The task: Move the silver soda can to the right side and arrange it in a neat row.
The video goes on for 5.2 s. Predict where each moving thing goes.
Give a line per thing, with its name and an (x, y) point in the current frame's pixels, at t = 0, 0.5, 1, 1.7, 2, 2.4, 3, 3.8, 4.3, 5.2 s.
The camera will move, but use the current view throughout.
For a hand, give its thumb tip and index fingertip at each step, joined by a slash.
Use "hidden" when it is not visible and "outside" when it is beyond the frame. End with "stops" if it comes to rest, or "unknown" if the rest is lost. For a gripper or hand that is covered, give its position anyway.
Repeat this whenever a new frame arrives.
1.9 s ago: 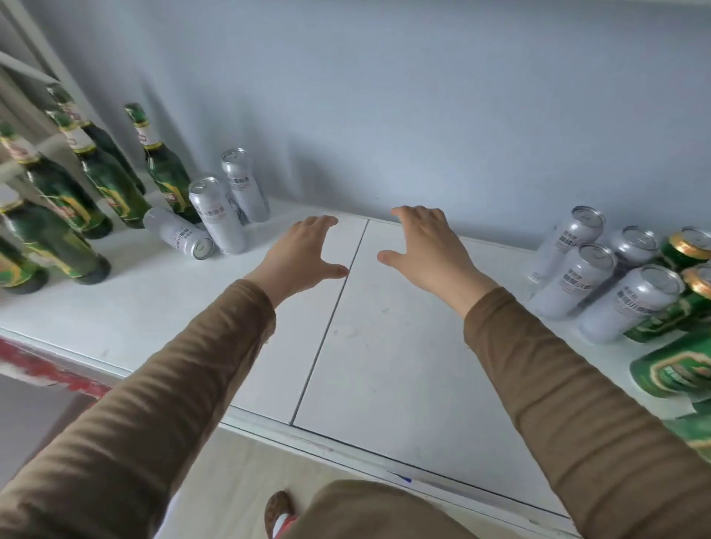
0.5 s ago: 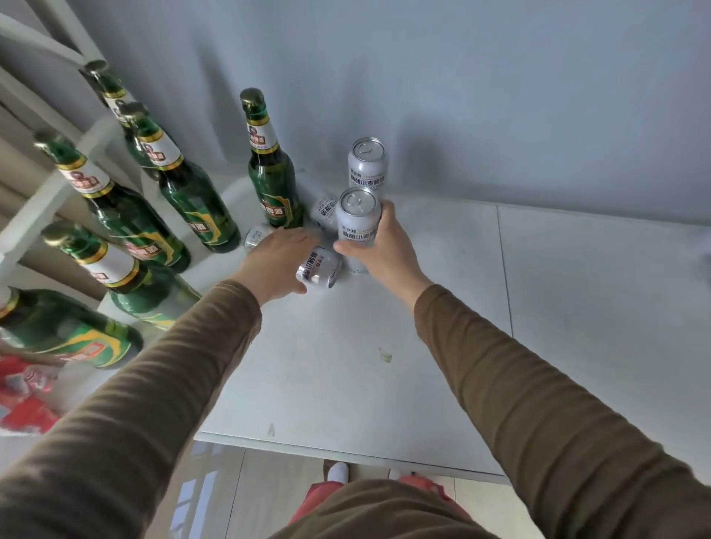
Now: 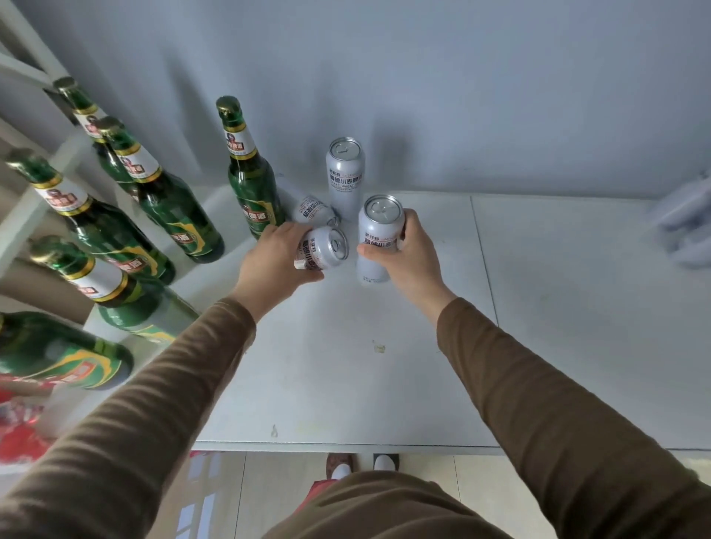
silver soda can: (313, 249) (448, 258) (645, 284) outside outside outside outside stops
silver soda can: (379, 237) (524, 269) outside outside outside outside outside stops
silver soda can: (308, 207) (308, 207) (308, 207) (308, 207) (308, 207) (308, 207) (308, 207) (308, 207) (308, 207) (324, 216)
silver soda can: (345, 177) (345, 177) (345, 177) (345, 177) (345, 177) (345, 177) (345, 177) (345, 177) (345, 177) (377, 184)
left hand: (323, 276)/(312, 230) (462, 265)/(440, 242) (653, 294)/(622, 268) outside outside outside outside (464, 349)/(436, 289) (346, 276)/(332, 219) (323, 239)/(329, 204)
right hand: (360, 246)/(386, 225) (499, 275)/(530, 255) (690, 309)/outside outside outside outside outside (525, 338)/(528, 283) (388, 246)/(407, 196) (360, 188)/(381, 170)

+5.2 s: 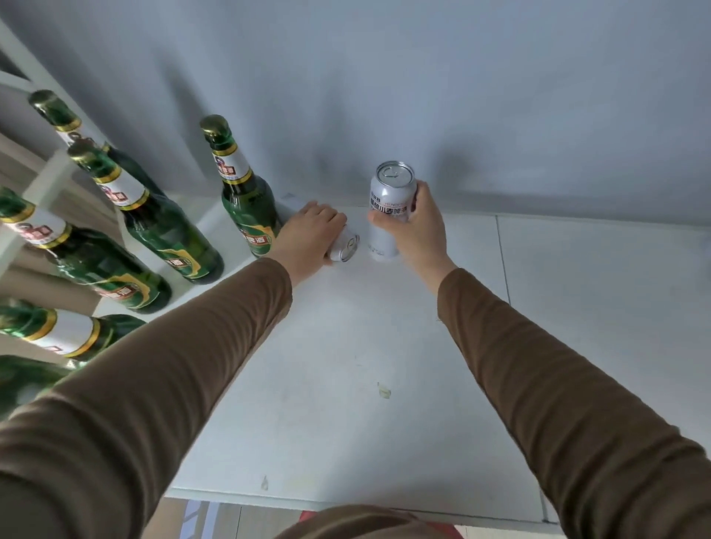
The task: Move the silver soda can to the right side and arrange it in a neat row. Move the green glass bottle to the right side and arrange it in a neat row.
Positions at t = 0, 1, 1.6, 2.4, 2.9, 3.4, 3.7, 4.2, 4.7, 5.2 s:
silver soda can: (331, 238) (566, 343) outside outside outside stops
silver soda can: (390, 209) (658, 364) outside outside outside outside stops
left hand: (329, 262)/(337, 225) (612, 368)/(580, 322) outside outside outside outside outside (532, 530)/(482, 439) (254, 391)/(182, 327) outside
right hand: (369, 215)/(395, 193) (638, 378)/(685, 351) outside outside outside outside outside (609, 526)/(631, 404) (335, 355)/(350, 277) (108, 373)/(133, 294)

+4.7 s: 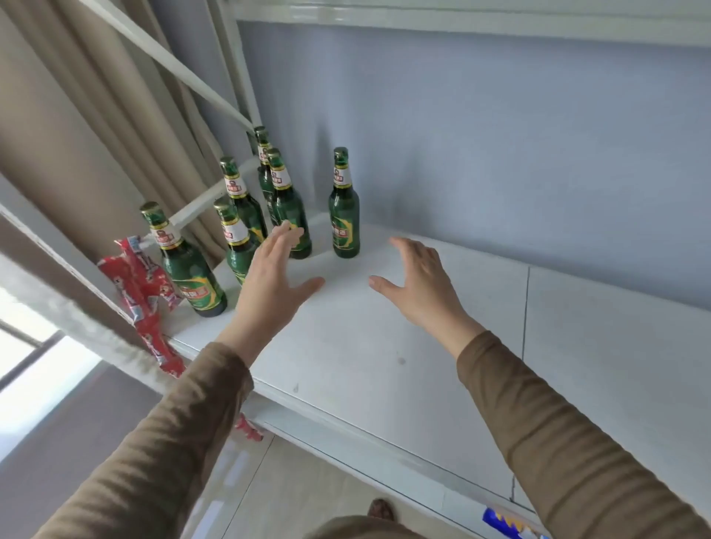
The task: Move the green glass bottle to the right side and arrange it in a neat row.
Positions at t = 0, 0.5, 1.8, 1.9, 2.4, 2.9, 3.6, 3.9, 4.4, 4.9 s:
green glass bottle: (188, 267) (188, 267) (391, 273) (423, 276) (568, 272) (655, 271) stops
green glass bottle: (239, 247) (239, 247) (468, 288) (515, 296) (687, 304) outside outside outside stops
left hand: (322, 278)/(299, 229) (198, 248)/(132, 206) (414, 253)/(401, 250) (454, 260)/(443, 255) (620, 260)/(596, 253) outside/(696, 251) outside/(685, 244) (674, 267)/(657, 228) (480, 254)/(472, 214) (339, 230)/(328, 199)
right hand: (372, 274)/(393, 237) (250, 252)/(273, 222) (455, 274)/(472, 271) (503, 280)/(519, 278) (678, 283)/(698, 278) outside outside outside (532, 255)/(557, 214) (389, 233)/(406, 197)

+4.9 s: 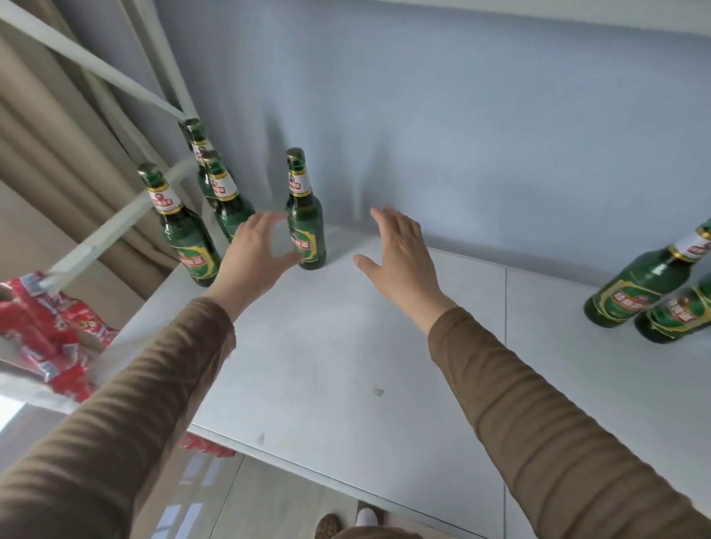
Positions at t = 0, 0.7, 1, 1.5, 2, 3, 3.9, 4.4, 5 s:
green glass bottle: (230, 203) (244, 223) (246, 219) (321, 222) (495, 286) (689, 344) (683, 343) stops
green glass bottle: (304, 217) (306, 218) (310, 218) (382, 236) (570, 310) outside outside stops
left hand: (300, 252)/(284, 214) (247, 199)/(233, 193) (251, 199)/(238, 195) (331, 206)/(317, 201) (530, 277)/(509, 268) outside (659, 333)/(633, 279) (375, 302)/(359, 257) (165, 243)/(156, 218)
right hand: (359, 254)/(378, 210) (279, 201)/(299, 194) (284, 196)/(301, 195) (361, 213)/(378, 213) (570, 288)/(583, 285) outside outside (428, 312)/(453, 265) (227, 255)/(247, 219)

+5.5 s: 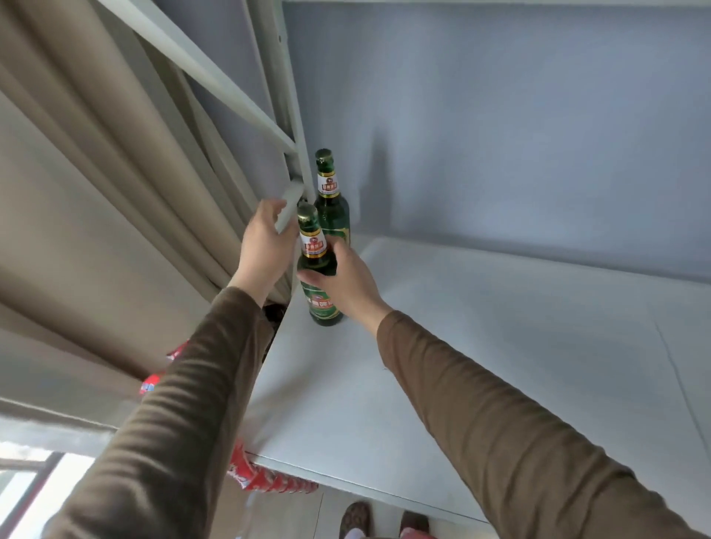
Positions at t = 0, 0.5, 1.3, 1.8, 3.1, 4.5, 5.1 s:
green glass bottle: (319, 272) (359, 280) (522, 308) outside outside outside outside
green glass bottle: (331, 206) (332, 218) (433, 260) (677, 364) outside outside outside
left hand: (292, 220)/(284, 205) (343, 199)/(328, 188) (465, 253)/(449, 245) outside outside outside outside
right hand: (294, 271)/(315, 245) (342, 265)/(355, 246) (532, 298)/(547, 287) outside outside outside outside

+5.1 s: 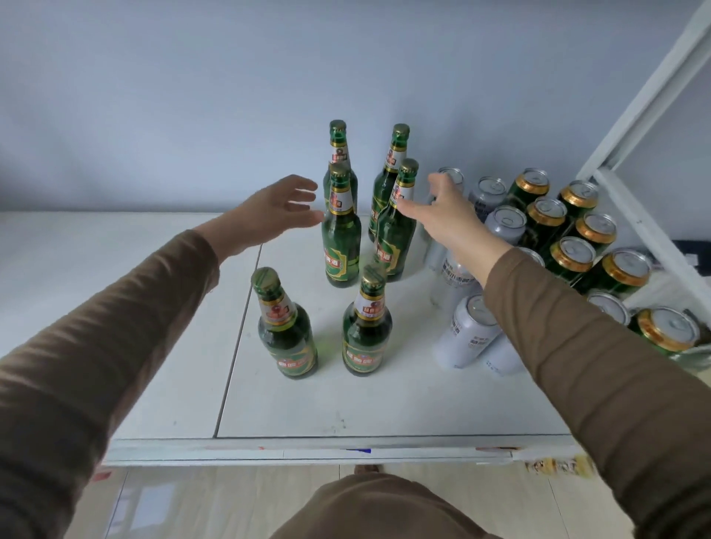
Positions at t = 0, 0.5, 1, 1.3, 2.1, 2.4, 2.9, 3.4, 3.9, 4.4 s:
green glass bottle: (339, 172) (339, 172) (339, 172) (339, 172) (339, 172) (340, 186) (298, 183) (295, 184) (293, 181) (270, 170)
green glass bottle: (387, 181) (387, 181) (387, 181) (387, 181) (387, 181) (390, 181) (359, 187) (356, 188) (353, 189) (337, 187)
green glass bottle: (341, 232) (337, 231) (296, 241) stops
green glass bottle: (396, 228) (386, 227) (363, 240) stops
left hand: (323, 216)/(319, 193) (345, 223)/(342, 208) (309, 225)/(295, 214) (306, 232)/(293, 220) (332, 169)/(329, 151) (351, 176)/(349, 168) (304, 181)/(303, 171) (302, 182)/(300, 171) (299, 178)/(288, 147) (299, 104)/(292, 48)
right hand: (395, 198)/(426, 176) (378, 196)/(386, 189) (352, 210)/(356, 198) (349, 211)/(354, 197) (385, 154)/(412, 146) (371, 165)/(387, 160) (347, 178)/(355, 168) (349, 180)/(349, 166) (350, 179)/(359, 150) (381, 137)/(390, 86)

